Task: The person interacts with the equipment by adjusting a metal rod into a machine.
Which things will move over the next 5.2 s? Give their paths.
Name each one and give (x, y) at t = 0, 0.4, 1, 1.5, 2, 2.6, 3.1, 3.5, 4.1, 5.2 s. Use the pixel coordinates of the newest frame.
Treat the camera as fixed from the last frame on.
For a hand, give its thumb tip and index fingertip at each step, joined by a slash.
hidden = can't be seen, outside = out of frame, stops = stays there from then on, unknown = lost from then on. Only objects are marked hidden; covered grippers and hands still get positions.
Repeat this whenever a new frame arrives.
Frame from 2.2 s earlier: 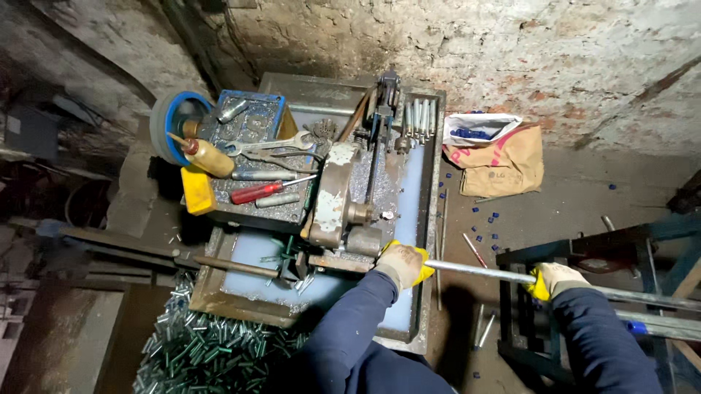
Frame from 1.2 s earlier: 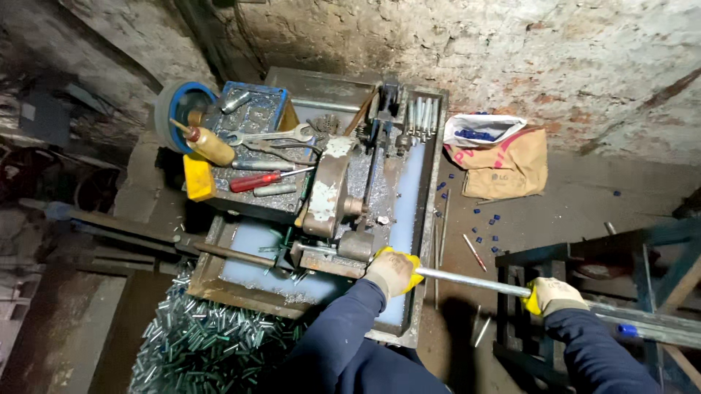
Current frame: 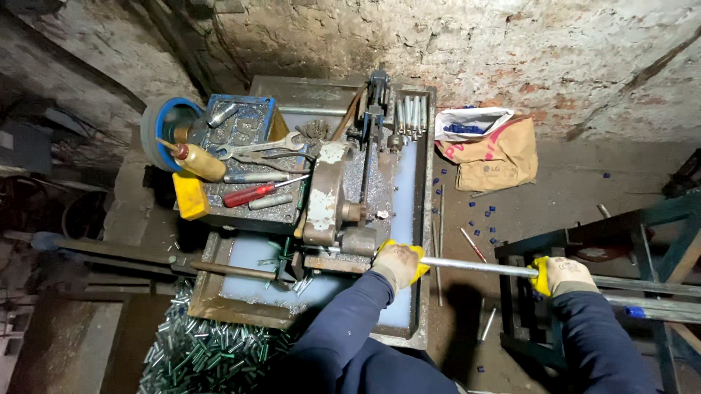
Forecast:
long silver metal rod: (493, 268) (496, 277) (498, 271) (501, 268) (510, 281) (506, 277) (507, 269) (502, 272) (504, 274) (511, 275)
right hand: (531, 284)/(546, 269) (520, 285)/(528, 275) (528, 283)/(533, 278) (527, 274)/(533, 268) (546, 287)/(547, 285) (527, 283)/(531, 281) (524, 276)/(529, 271) (505, 282)/(520, 268) (511, 284)/(519, 278) (560, 285)/(562, 277)

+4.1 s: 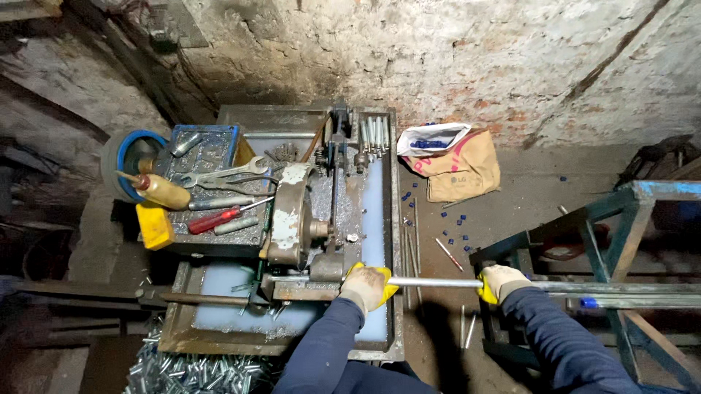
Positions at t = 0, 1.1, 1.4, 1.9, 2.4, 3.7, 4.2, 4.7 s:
right hand: (477, 292)/(485, 286) (522, 289)/(523, 281) (518, 294)/(522, 289) (492, 286)/(493, 286) (494, 288)/(497, 289) (477, 295)/(484, 291) (476, 286)/(487, 278) (492, 284)/(500, 274)

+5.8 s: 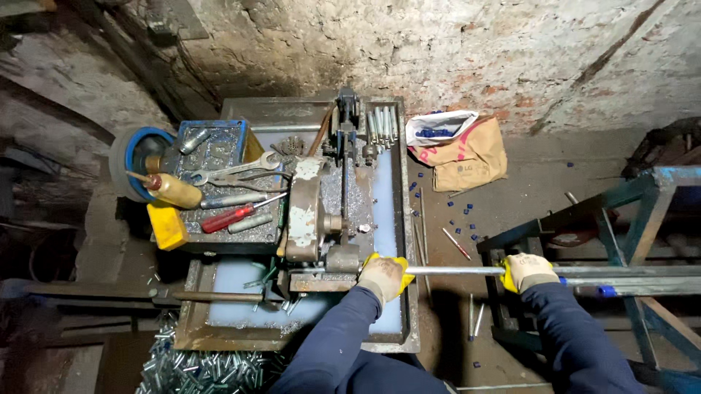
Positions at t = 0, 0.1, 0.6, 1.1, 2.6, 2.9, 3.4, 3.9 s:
right hand: (509, 275)/(510, 273) (509, 274)/(509, 271) (492, 274)/(505, 261) (496, 280)/(504, 275) (511, 274)/(512, 269) (514, 271)/(515, 269) (510, 267)/(513, 263) (494, 273)/(506, 257)

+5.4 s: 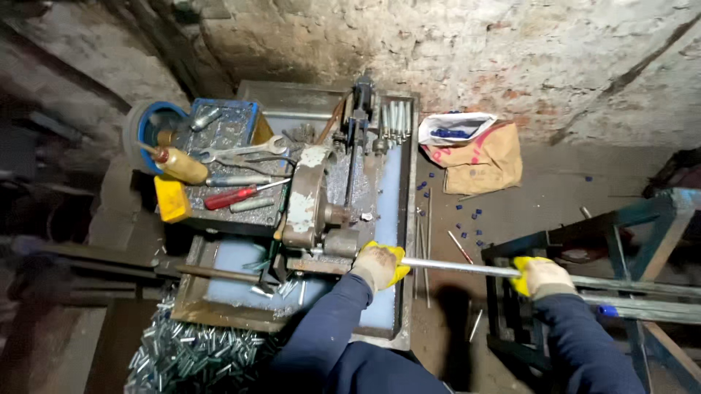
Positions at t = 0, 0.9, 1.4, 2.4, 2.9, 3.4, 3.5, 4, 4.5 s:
long silver metal rod: (486, 269) (481, 278) (479, 277) (480, 282) (480, 277) (478, 269) (481, 269) (486, 279) (482, 276)
left hand: (408, 268)/(395, 261) (405, 275)/(396, 269) (405, 276)/(398, 271) (404, 282)/(393, 276) (407, 275)/(397, 269) (408, 267)/(396, 262) (407, 269)/(394, 262) (407, 278)/(398, 272) (407, 275)/(397, 270)
right hand: (512, 279)/(520, 271) (507, 282)/(510, 281) (509, 281)/(513, 280) (495, 292)/(505, 288) (501, 285)/(506, 279) (498, 278)/(506, 270) (506, 280)/(512, 270) (511, 293)/(517, 284) (511, 283)/(516, 280)

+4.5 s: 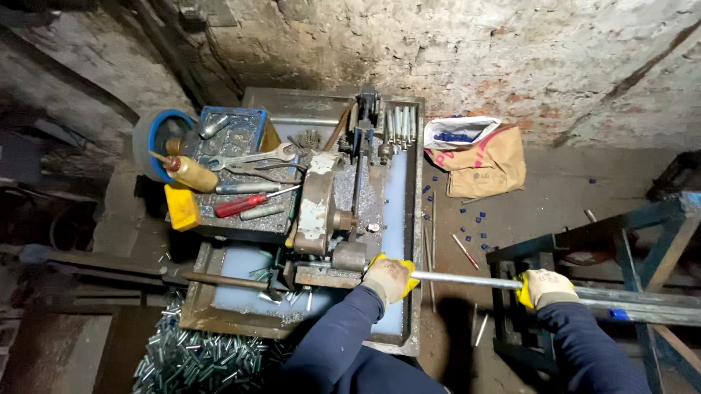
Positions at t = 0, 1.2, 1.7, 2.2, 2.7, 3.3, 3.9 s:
right hand: (522, 289)/(526, 286) (505, 296)/(515, 289) (512, 288)/(521, 283) (513, 284)/(520, 276) (539, 288)/(544, 284) (525, 292)/(527, 288) (525, 289)/(529, 284)

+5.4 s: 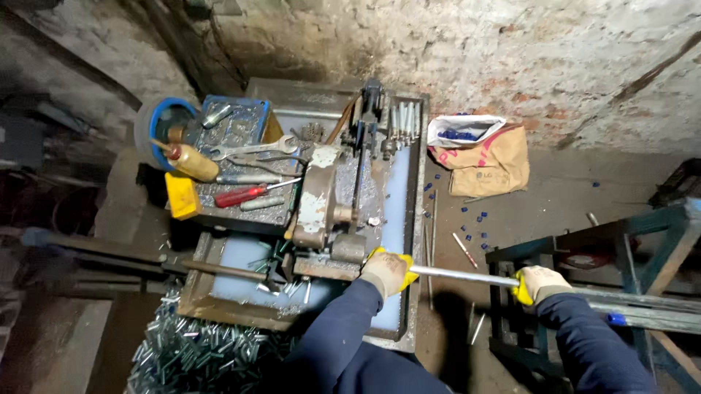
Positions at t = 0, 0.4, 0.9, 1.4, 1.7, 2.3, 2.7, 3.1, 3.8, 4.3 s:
right hand: (516, 287)/(521, 282) (513, 286)/(518, 272) (530, 299)/(534, 291) (519, 292)/(527, 285) (522, 291)/(530, 286) (504, 287)/(520, 276) (510, 298)/(518, 291) (513, 288)/(519, 281) (547, 293)/(547, 285) (522, 294)/(527, 286)

